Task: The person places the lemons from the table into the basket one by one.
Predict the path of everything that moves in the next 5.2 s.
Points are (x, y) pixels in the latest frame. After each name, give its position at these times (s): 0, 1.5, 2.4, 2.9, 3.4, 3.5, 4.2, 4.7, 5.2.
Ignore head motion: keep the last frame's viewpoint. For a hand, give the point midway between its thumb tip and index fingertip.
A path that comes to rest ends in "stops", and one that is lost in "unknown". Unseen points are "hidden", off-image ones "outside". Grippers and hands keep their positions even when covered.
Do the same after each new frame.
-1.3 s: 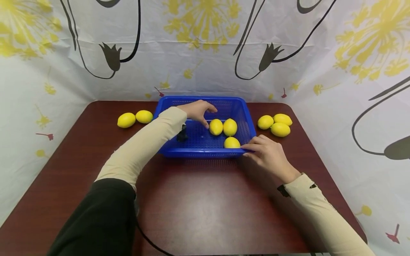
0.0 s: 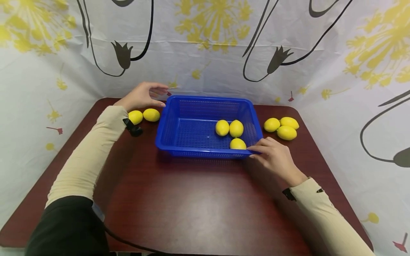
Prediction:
left hand: (171, 97) (158, 110) (159, 112) (160, 114) stops

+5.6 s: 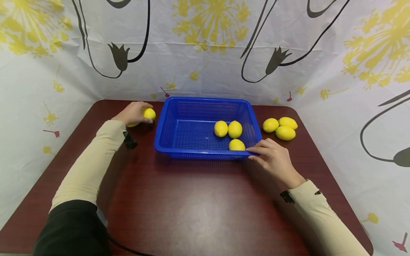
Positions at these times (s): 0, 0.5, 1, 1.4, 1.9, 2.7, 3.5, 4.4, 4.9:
yellow lemon: (149, 114) (147, 108) (148, 100) (153, 99) (165, 93) (184, 89) (204, 97) (209, 113) (209, 119)
left hand: (156, 114) (155, 108) (157, 101) (162, 99) (174, 93) (194, 90) (212, 98) (218, 115) (216, 121)

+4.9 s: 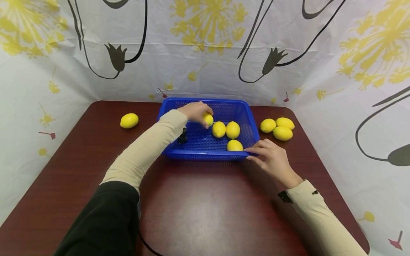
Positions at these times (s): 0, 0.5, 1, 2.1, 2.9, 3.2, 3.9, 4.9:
yellow lemon: (207, 119) (207, 125) (206, 126) (198, 129) stops
left hand: (214, 122) (214, 126) (214, 128) (207, 118) (191, 104) (183, 100) (158, 95) (140, 109)

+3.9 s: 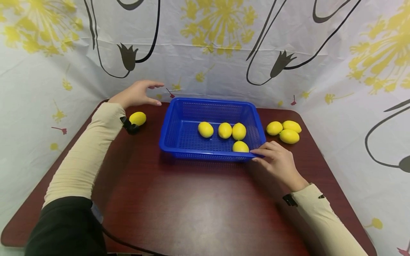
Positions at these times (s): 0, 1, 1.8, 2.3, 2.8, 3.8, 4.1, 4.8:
yellow lemon: (137, 119) (137, 119) (139, 118) (140, 121) (142, 120) (150, 123) stops
left hand: (167, 94) (149, 108) (146, 117) (147, 122) (147, 121) (157, 119) (157, 120) (154, 122)

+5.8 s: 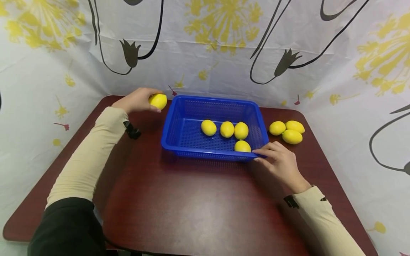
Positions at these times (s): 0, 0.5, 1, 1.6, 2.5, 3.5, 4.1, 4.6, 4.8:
yellow lemon: (158, 102) (171, 95) (185, 92) (199, 95) (203, 109) (201, 119) (201, 121) stops
left hand: (166, 102) (178, 96) (193, 93) (206, 97) (209, 110) (208, 120) stops

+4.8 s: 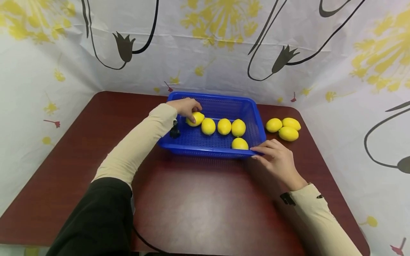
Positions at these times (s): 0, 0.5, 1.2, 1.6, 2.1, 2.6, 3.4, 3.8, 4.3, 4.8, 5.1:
left hand: (203, 116) (200, 107) (196, 97) (188, 105) (178, 122) (173, 140) (170, 148) stops
right hand: (256, 154) (256, 153) (256, 154) (256, 154) (256, 154) (256, 153) (256, 153) (256, 154) (268, 146) (284, 135) (289, 131)

